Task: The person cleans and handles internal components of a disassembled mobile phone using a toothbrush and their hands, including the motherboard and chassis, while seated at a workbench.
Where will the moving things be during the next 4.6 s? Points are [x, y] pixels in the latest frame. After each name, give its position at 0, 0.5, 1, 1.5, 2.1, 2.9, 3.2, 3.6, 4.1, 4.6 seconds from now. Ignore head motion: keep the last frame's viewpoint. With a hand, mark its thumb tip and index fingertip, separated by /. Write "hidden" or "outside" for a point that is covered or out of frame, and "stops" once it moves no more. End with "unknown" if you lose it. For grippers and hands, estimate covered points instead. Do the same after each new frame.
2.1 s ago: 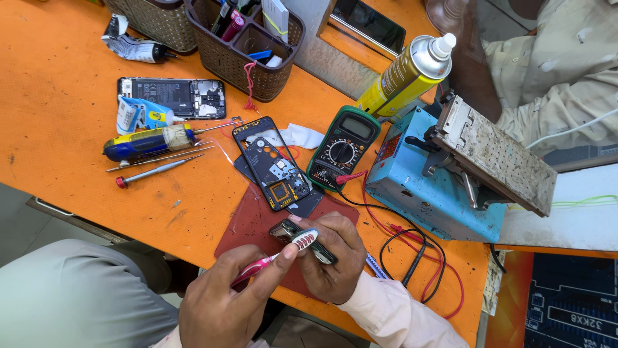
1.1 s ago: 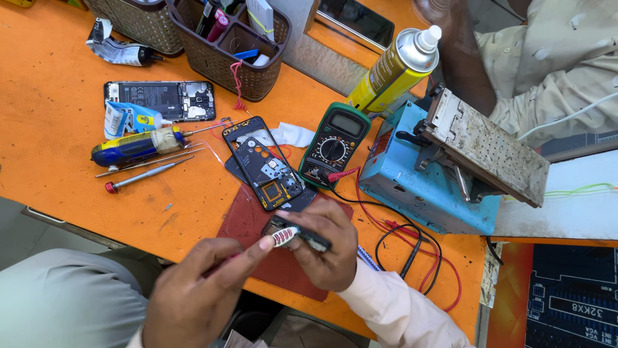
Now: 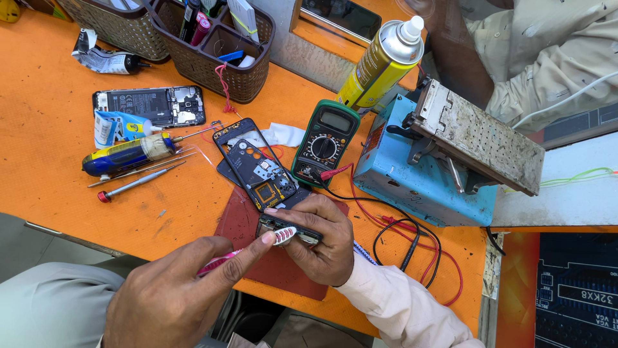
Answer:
pink and white toothbrush: [214, 264] [221, 279] [230, 286] [216, 255] [228, 248] [240, 281] [256, 288] [258, 288] [258, 287] [261, 283]
opened phone chassis with motherboard and battery: [290, 230] [286, 238] [288, 241] [287, 240] [265, 258] [281, 255] [282, 253] [283, 253] [283, 250] [283, 247]
left hand: [225, 274]/[267, 233] [225, 288]/[261, 246] [230, 289]/[261, 261] [222, 246]/[231, 227] [232, 243]/[244, 232] [247, 282]/[243, 249] [272, 288]/[270, 255] [278, 286]/[274, 253] [277, 286]/[274, 253] [273, 284]/[277, 251]
right hand: [279, 238]/[275, 210] [276, 241]/[282, 213] [278, 244]/[286, 216] [281, 240]/[289, 194] [280, 314]/[265, 229] [264, 264]/[273, 238] [269, 265]/[273, 238] [267, 265]/[271, 235] [267, 263]/[271, 233] [267, 258]/[272, 227]

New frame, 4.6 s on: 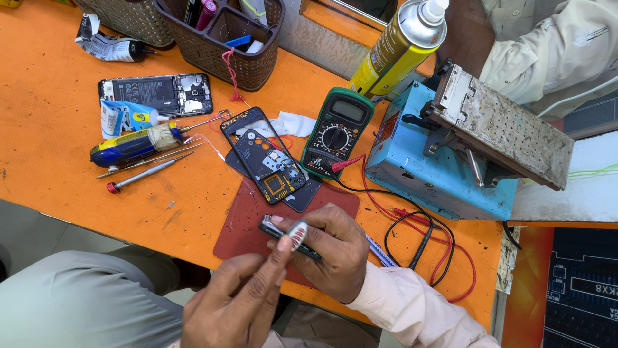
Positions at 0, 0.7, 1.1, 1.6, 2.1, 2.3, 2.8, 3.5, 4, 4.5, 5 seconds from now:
pink and white toothbrush: [267, 276] [257, 275] [266, 279] [266, 275] [265, 277] [265, 275] [265, 279] [264, 277] [277, 288] [223, 270] [181, 287]
opened phone chassis with motherboard and battery: [291, 239] [291, 241] [289, 241] [288, 240] [286, 240] [286, 240] [286, 239] [286, 239] [287, 239] [289, 244] [302, 268]
left hand: [280, 277]/[284, 244] [263, 278]/[259, 241] [285, 280]/[286, 245] [275, 274]/[277, 239] [282, 268]/[276, 240] [281, 268]/[275, 240] [280, 273]/[273, 243] [278, 274]/[279, 244] [291, 287]/[298, 254] [230, 267]/[210, 230] [188, 280]/[168, 242]
right hand: [274, 250]/[279, 218] [277, 251]/[284, 222] [273, 252]/[277, 219] [275, 249]/[279, 220] [273, 252]/[278, 222] [272, 249]/[278, 217] [273, 251]/[277, 218] [273, 251]/[277, 220] [270, 250]/[276, 217] [279, 247]/[264, 210] [263, 294]/[280, 232]

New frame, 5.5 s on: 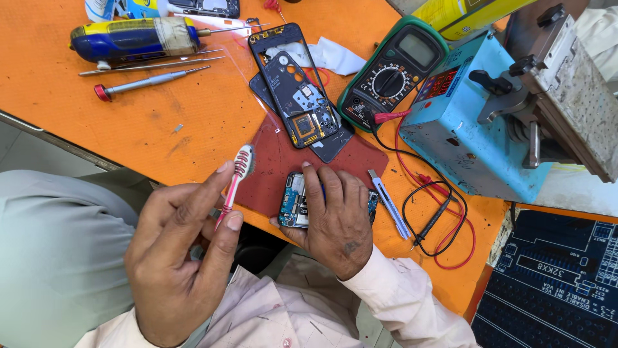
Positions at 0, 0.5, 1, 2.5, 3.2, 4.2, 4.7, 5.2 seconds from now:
pink and white toothbrush: [223, 215] [242, 217] [252, 227] [255, 213] [270, 212] [263, 230] [265, 225] [261, 229]
left hand: [232, 217]/[222, 174] [251, 223]/[249, 183] [264, 231]/[267, 195] [262, 216]/[262, 182] [272, 218]/[277, 184] [270, 231]/[271, 199] [277, 225]/[280, 195] [277, 234]/[284, 201]
right hand: [272, 220]/[308, 164] [265, 220]/[310, 159] [282, 215]/[311, 161] outside [540, 256]/[559, 238] [356, 203]/[366, 183] [315, 225]/[319, 205] [313, 231]/[314, 211]

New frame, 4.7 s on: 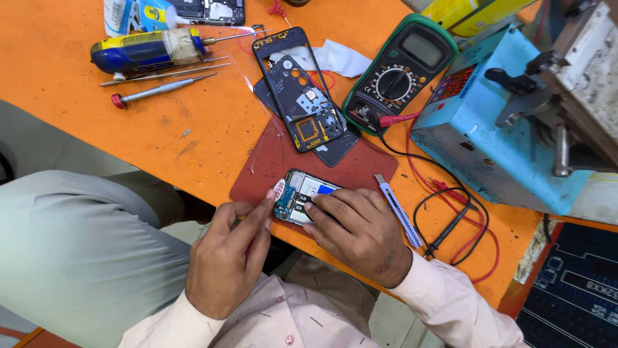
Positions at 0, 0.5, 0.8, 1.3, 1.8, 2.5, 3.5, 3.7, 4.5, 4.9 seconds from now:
pink and white toothbrush: [253, 227] [246, 232] [247, 229] [242, 215] [237, 214] [200, 182] [182, 134] stops
opened phone chassis with motherboard and battery: [319, 203] [313, 207] [314, 207] [312, 208] [311, 207] [321, 205] [335, 211] [333, 213] [359, 201] [359, 202]
blue and white utility knife: [399, 211] [399, 211] [399, 211] [399, 211] [399, 211] [399, 211] [411, 207] [406, 207] [406, 211] [406, 212]
left hand: [267, 228]/[270, 198] [265, 237]/[272, 204] [264, 241]/[277, 204] [259, 218]/[269, 190] [257, 219]/[267, 194] [211, 197]/[245, 157] [314, 240]/[334, 177] [312, 245]/[327, 184] [340, 220]/[362, 169] [340, 214]/[364, 173]
right hand: [306, 229]/[310, 209] [304, 236]/[305, 215] [306, 234]/[307, 213] [306, 236]/[307, 216] [305, 235]/[305, 213] [313, 230]/[316, 208] [400, 185]/[413, 174] [400, 185]/[413, 171] [366, 214]/[368, 195] [367, 216]/[371, 199]

